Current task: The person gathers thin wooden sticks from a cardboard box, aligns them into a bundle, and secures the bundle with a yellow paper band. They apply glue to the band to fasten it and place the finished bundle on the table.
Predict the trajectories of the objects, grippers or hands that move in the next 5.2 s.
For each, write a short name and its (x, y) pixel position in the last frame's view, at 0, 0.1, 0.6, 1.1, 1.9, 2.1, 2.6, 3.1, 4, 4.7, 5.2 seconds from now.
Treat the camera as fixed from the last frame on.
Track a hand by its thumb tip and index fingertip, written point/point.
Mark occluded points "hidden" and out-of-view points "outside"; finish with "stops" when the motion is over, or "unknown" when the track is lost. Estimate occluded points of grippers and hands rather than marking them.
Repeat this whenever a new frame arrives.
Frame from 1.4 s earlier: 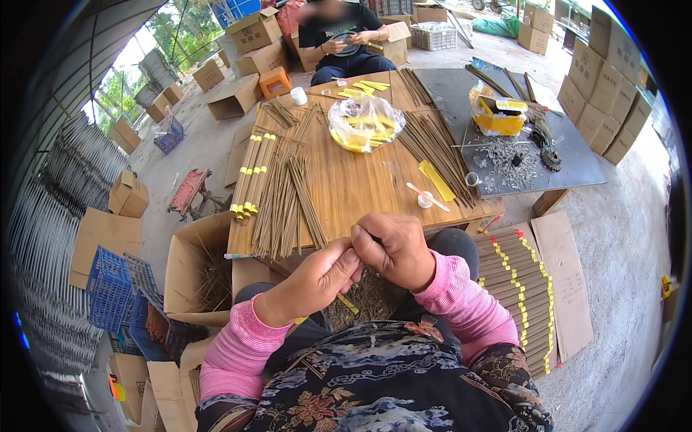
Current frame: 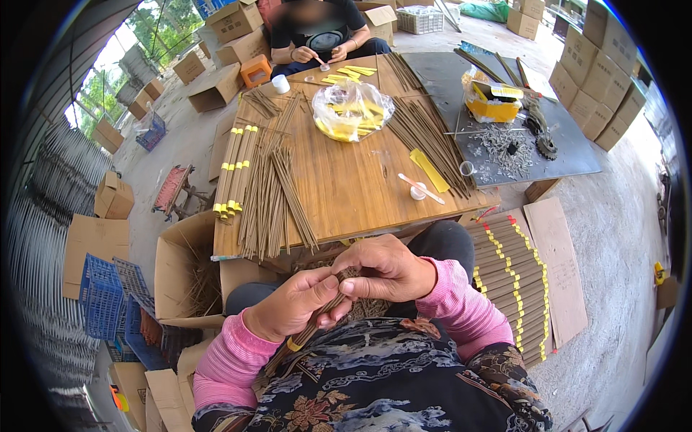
bundle of thin wooden sticks: (315, 322) (314, 320) (312, 279) (314, 270) (311, 259) (308, 262) (310, 265) (318, 265) (318, 263) (344, 284) (345, 301)
yellow paper band: hidden hidden (428, 170) (430, 165) (322, 262) (315, 269) (313, 273) (319, 270) (309, 257) (323, 277) (337, 296)
left hand: (335, 275)/(352, 292) (335, 272)/(351, 290) (332, 229)/(344, 243) (338, 221)/(346, 236) (312, 260)/(323, 265) (310, 272)/(322, 267) (308, 280)/(321, 261) (307, 273)/(327, 279) (316, 277)/(319, 250) (331, 292)/(313, 241) (344, 306)/(329, 247)
right hand: (347, 288)/(339, 270) (348, 284)/(336, 258) (429, 166)/(439, 166) (433, 167)/(438, 169) (327, 267)/(330, 275) (317, 276)/(325, 284) (314, 278)/(324, 287) (322, 279)/(340, 284) (325, 280)/(327, 271) (347, 302)/(336, 286) (347, 304)/(342, 296)

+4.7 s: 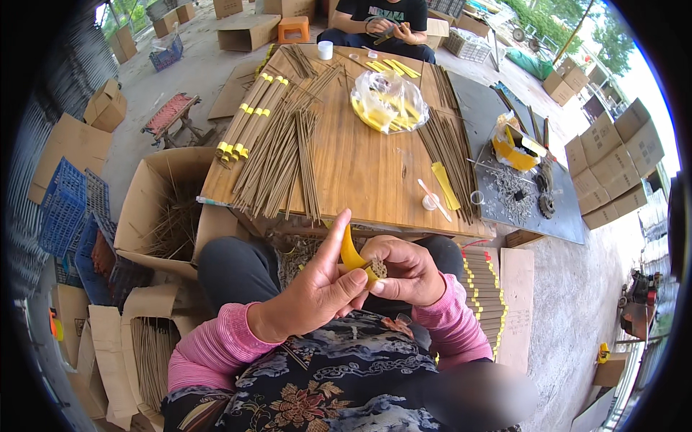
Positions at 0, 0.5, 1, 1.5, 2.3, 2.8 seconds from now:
bundle of thin wooden sticks: (374, 270) (371, 288) (347, 309) (355, 311) (354, 247) (341, 277)
yellow paper band: (353, 257) (361, 281) (370, 296) (378, 312) (355, 247) (361, 249)
left hand: (365, 276)/(347, 216) (372, 293)/(360, 228) (362, 282)/(366, 232) (370, 281)/(377, 239) (354, 255)/(353, 228) (349, 241)/(367, 233)
right hand: (375, 289)/(364, 270) (377, 292)/(371, 282) (382, 291)/(373, 286) (390, 313)/(383, 303) (360, 268)/(372, 255) (364, 267)/(385, 249)

